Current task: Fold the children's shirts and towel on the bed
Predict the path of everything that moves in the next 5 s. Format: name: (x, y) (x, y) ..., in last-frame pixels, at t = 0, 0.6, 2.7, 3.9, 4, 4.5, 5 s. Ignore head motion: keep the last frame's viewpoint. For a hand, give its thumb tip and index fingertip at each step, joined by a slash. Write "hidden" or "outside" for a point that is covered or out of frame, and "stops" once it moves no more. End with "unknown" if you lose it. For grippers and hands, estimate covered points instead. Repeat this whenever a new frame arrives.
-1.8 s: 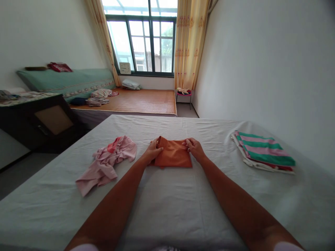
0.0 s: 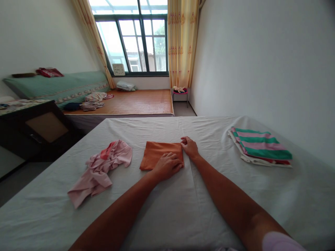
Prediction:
orange towel: (160, 155) (167, 157) (266, 141) stops
pink child's shirt: (101, 169) (101, 169) (101, 169) (176, 157) (174, 150) (165, 160) (181, 138)
left hand: (182, 166)/(182, 166) (163, 154)/(163, 147) (158, 153)/(158, 146) (163, 141)/(164, 141) (156, 138)/(157, 137) (137, 139)/(138, 138) (146, 139)/(146, 138)
right hand: (182, 143)/(181, 139) (172, 153)/(170, 147) unknown

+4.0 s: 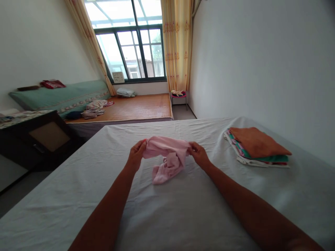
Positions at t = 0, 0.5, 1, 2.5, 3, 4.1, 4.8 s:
pink child's shirt: (167, 155) (159, 165) (174, 143) (176, 156) (165, 151) (165, 152) (165, 155)
left hand: (149, 144)/(151, 143) (131, 146)/(133, 145) (140, 146)/(140, 144) (146, 150)/(149, 149) (149, 151)/(152, 149) (142, 155)/(141, 156) (138, 174)/(146, 156)
right hand: (188, 149)/(185, 146) (181, 160)/(178, 152) (203, 139)/(201, 137) (212, 146)/(209, 146) (192, 154)/(191, 145) (205, 140)/(204, 133) (203, 146)/(202, 146)

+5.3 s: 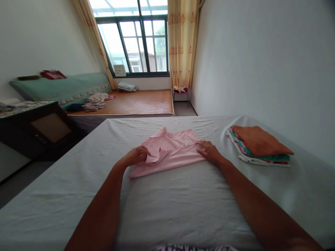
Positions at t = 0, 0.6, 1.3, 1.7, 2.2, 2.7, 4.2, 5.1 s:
pink child's shirt: (167, 151) (168, 152) (168, 153) (167, 154) (164, 156) (164, 155) (171, 157) (169, 158)
left hand: (146, 157)/(150, 156) (145, 164)/(146, 147) (143, 149)/(144, 145) (139, 149)/(140, 144) (141, 149)/(141, 145) (139, 149)/(141, 143) (144, 163)/(151, 160) (145, 169)/(147, 169)
right hand: (198, 150)/(196, 144) (200, 147)/(199, 142) (200, 148)/(196, 145) (199, 149)/(196, 146) (174, 135)/(174, 132) (162, 134)/(161, 127) (196, 138)/(192, 136) (175, 164)/(170, 163)

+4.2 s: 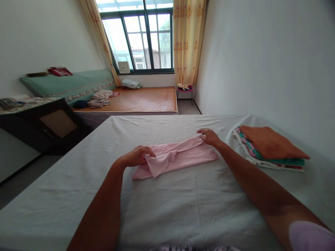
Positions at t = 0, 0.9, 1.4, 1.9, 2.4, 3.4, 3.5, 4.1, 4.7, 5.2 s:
pink child's shirt: (175, 157) (174, 158) (174, 158) (173, 157) (173, 157) (173, 156) (173, 156) (186, 152) (173, 157) (173, 156)
left hand: (147, 162)/(155, 159) (148, 168)/(151, 168) (145, 159)/(140, 163) (148, 147)/(148, 147) (144, 148)/(145, 147) (156, 151)/(156, 153) (157, 151)/(158, 152) (162, 151)/(167, 147) (152, 142)/(155, 142) (159, 148)/(160, 142)
right hand: (201, 138)/(197, 135) (179, 164)/(174, 163) (182, 149)/(179, 146) (200, 139)/(199, 133) (204, 139)/(202, 136) (199, 142)/(201, 139) (199, 142)/(200, 140) (213, 136)/(214, 136) (170, 140)/(169, 136) (183, 139)/(181, 141)

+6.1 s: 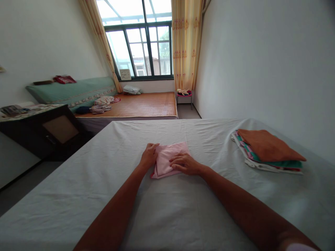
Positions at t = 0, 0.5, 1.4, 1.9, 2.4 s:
left hand: (155, 151)/(159, 143) (172, 160)/(172, 151) (170, 159)/(168, 151) (165, 154)/(166, 148) (164, 153)/(164, 148)
right hand: (173, 165)/(169, 167) (179, 155)/(177, 148) (183, 152)/(184, 143) (183, 145)/(184, 145) unknown

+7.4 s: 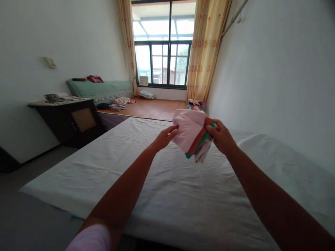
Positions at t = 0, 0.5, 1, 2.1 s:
orange towel: (198, 139) (181, 147) (165, 155) (165, 162)
pink child's shirt: (187, 128) (169, 137) (152, 145) (117, 144)
green and pink striped shirt: (202, 142) (187, 149) (172, 156) (178, 161)
red printed shirt: hidden hidden (179, 139) (148, 148)
white printed shirt: (202, 153) (195, 162) stops
right hand: (209, 130)/(210, 125) (189, 142)/(189, 143) (182, 127)/(182, 128) (177, 153)/(180, 152)

